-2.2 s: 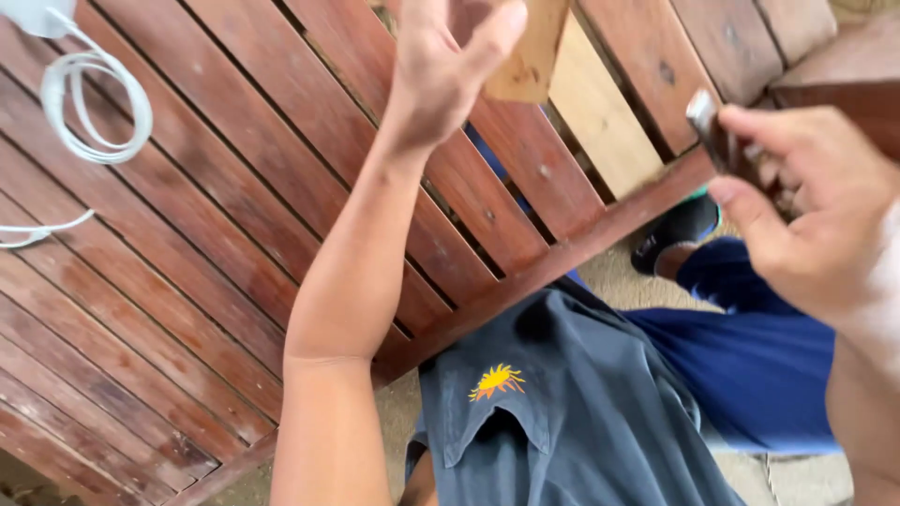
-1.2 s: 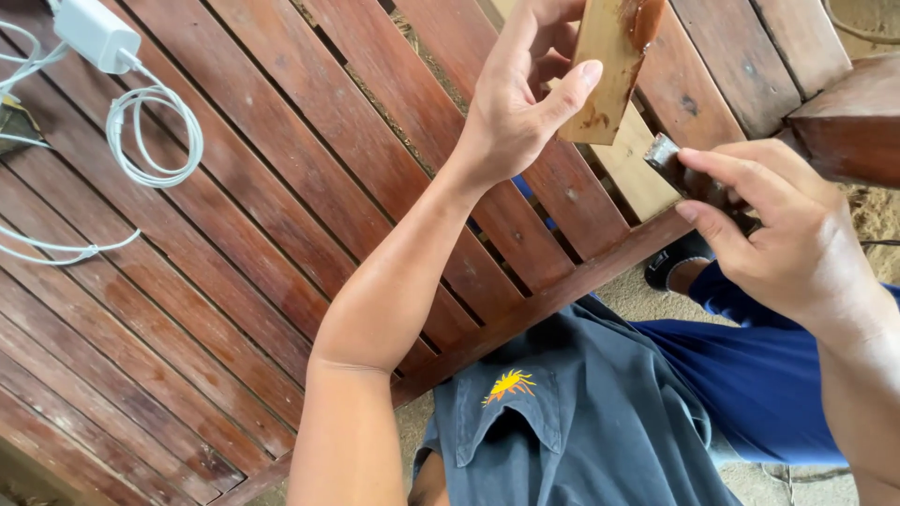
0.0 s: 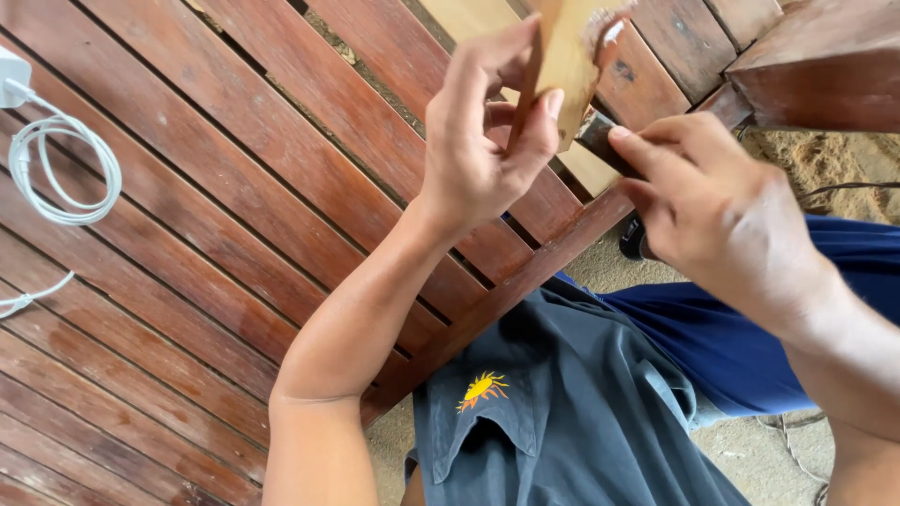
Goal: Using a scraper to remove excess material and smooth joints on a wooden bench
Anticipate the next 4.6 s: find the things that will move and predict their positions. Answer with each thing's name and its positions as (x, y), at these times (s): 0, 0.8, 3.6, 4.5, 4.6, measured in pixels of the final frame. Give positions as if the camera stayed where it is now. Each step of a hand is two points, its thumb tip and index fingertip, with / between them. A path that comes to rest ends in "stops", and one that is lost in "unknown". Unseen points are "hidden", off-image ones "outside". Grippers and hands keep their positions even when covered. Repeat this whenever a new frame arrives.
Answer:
small wooden board with brown filler: (570, 53) (564, 66) (516, 103) hidden hidden
metal scraper with black handle: (623, 157) (664, 153) (642, 225) (671, 256) (683, 217)
left hand: (550, 95)/(532, 34) (550, 81)/(537, 30) (504, 71)/(471, 109) unknown
right hand: (621, 176)/(622, 126) (669, 153)/(651, 127) (627, 242)/(628, 193) (643, 272)/(637, 215) (648, 236)/(644, 176)

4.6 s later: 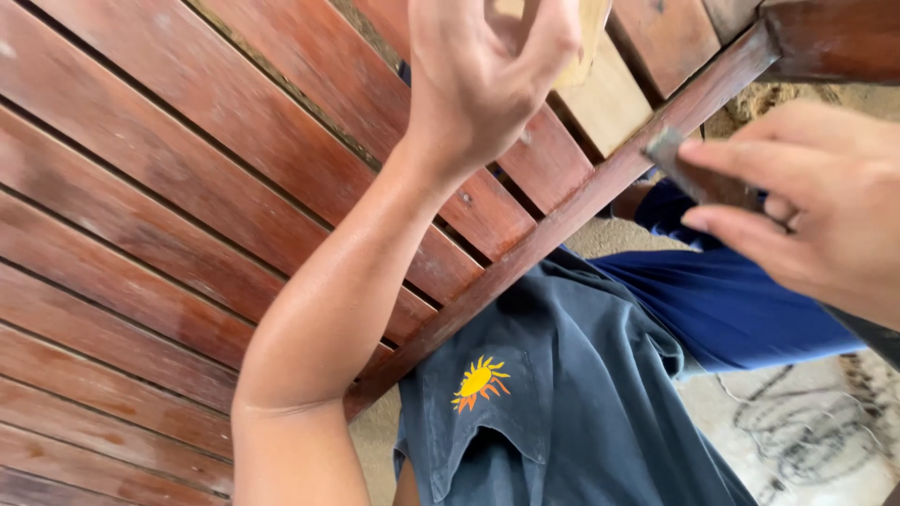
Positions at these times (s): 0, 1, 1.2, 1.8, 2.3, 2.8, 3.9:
metal scraper with black handle: (731, 190) (705, 91) (714, 102) (721, 93) (743, 185) (714, 188) (708, 182)
right hand: (687, 213)/(685, 140) (662, 85)/(695, 25) (680, 90)/(703, 43) (696, 84)/(707, 31) (735, 144)/(710, 96) (681, 189)/(691, 143) (675, 193)/(679, 135)

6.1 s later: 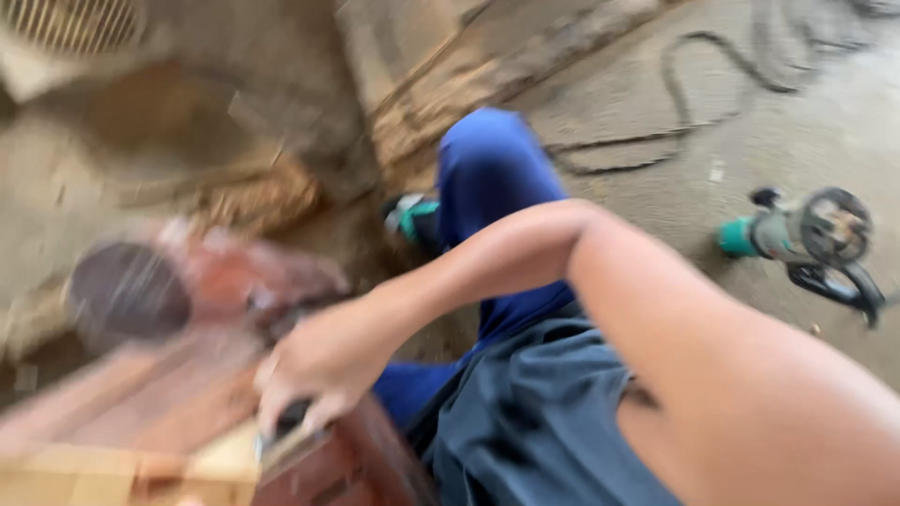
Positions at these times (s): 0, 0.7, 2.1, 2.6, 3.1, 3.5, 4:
small wooden board with brown filler: (134, 481) (416, 136) (414, 141) (419, 153) (421, 142) (397, 149) (378, 159)
metal scraper with black handle: (288, 419) (520, 169) (504, 185) (515, 199) (513, 188) (523, 191) (556, 226)
left hand: (162, 467)/(120, 465) (395, 161)/(379, 106) (395, 154)/(381, 104) (399, 163)/(394, 112) (427, 169)/(388, 128) (394, 158)/(373, 134) (358, 136)/(345, 136)
right hand: (297, 439)/(266, 449) (518, 177)/(504, 135) (481, 188)/(481, 161) (495, 187)/(483, 176) (521, 181)/(503, 175) (527, 196)/(511, 169) (540, 235)/(528, 199)

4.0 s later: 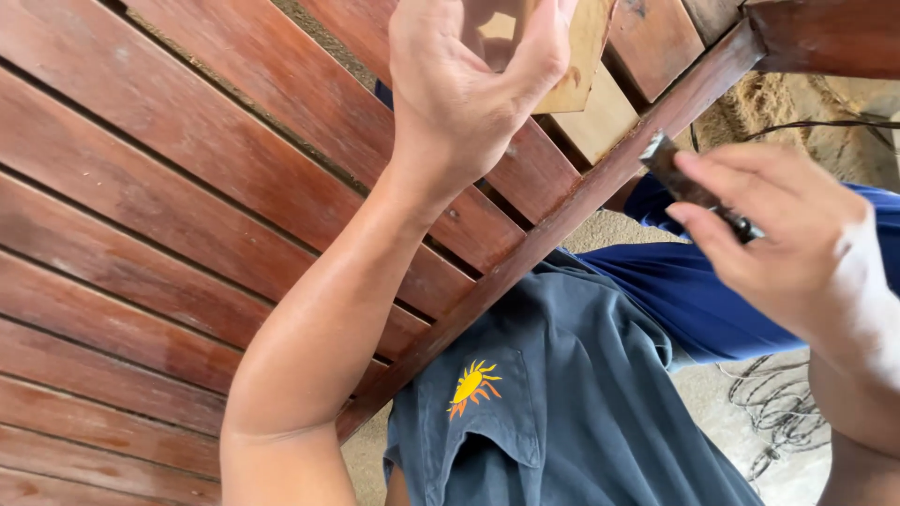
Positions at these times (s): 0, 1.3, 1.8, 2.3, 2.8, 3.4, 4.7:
small wooden board with brown filler: (582, 45) (578, 40) (573, 45) (576, 48) (584, 43) outside (587, 50)
metal scraper with black handle: (707, 200) (696, 183) (708, 178) (702, 179) (729, 162) (728, 115) (649, 220)
left hand: outside outside/(540, 9) (537, 8)/outside (535, 9)/(526, 20) (563, 10)/outside (585, 29)/outside (562, 15)/outside
right hand: (671, 204)/(683, 157) (658, 199)/(662, 141) (671, 193)/(671, 138) (663, 196)/(666, 136) (685, 183)/(693, 110) (682, 107)/(705, 54) (631, 230)/(628, 185)

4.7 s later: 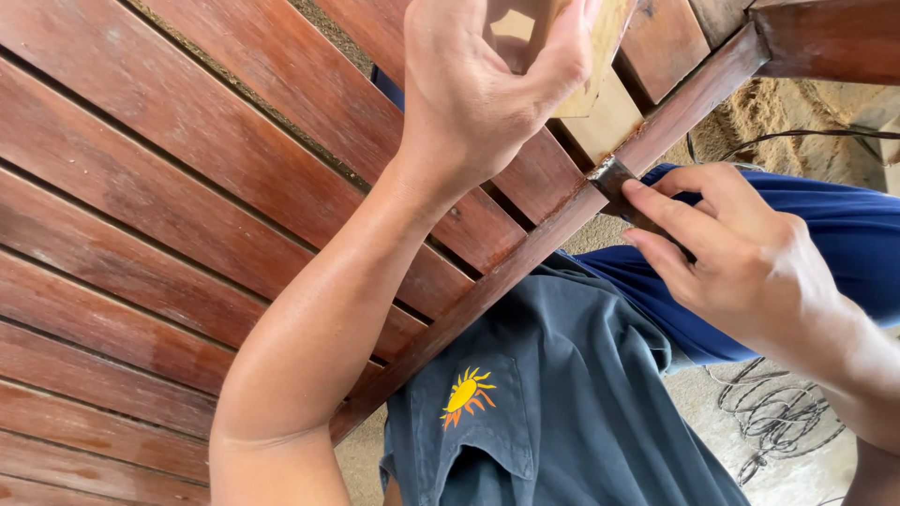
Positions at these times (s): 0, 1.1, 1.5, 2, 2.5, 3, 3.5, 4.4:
small wooden board with brown filler: (602, 42) (592, 66) (601, 29) (568, 47) (606, 16) outside (640, 5) (663, 9)
metal scraper with black handle: (654, 222) (659, 219) (713, 224) (684, 230) (752, 234) (767, 124) (731, 128) (700, 112)
left hand: (576, 7)/outside (564, 26)/(551, 45) (585, 5)/outside outside unknown
right hand: (635, 232)/(634, 186) (648, 237)/(643, 180) (679, 244)/(667, 180) (675, 212)/(638, 165) (753, 202)/(734, 145) (755, 129)/(785, 41) (687, 120)/(714, 65) (705, 109)/(708, 83)

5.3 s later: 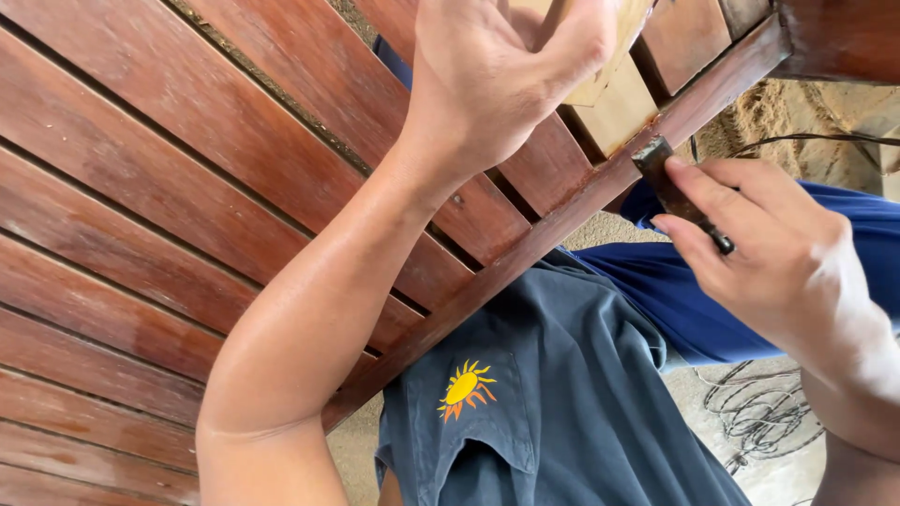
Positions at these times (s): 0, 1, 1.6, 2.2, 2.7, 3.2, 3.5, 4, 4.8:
small wooden board with brown filler: (622, 35) (609, 31) (613, 34) outside outside (614, 21) (613, 23) (610, 25) (608, 33)
metal scraper with black handle: (692, 208) (696, 191) (696, 184) (763, 102) (765, 176) (710, 197) (684, 205) (685, 208) (693, 210)
left hand: (600, 1)/(532, 40) (585, 5)/(500, 33) (577, 7)/(524, 33) outside outside outside outside/(512, 27) outside/(498, 28) (570, 2)/(510, 34)
right hand: (660, 211)/(676, 164) (657, 208)/(659, 144) (665, 202)/(660, 141) (716, 102)/(756, 31) (747, 122)/(718, 71) (679, 217)/(684, 155) (659, 217)/(656, 165) (653, 220)/(656, 162) (650, 220)/(652, 161)

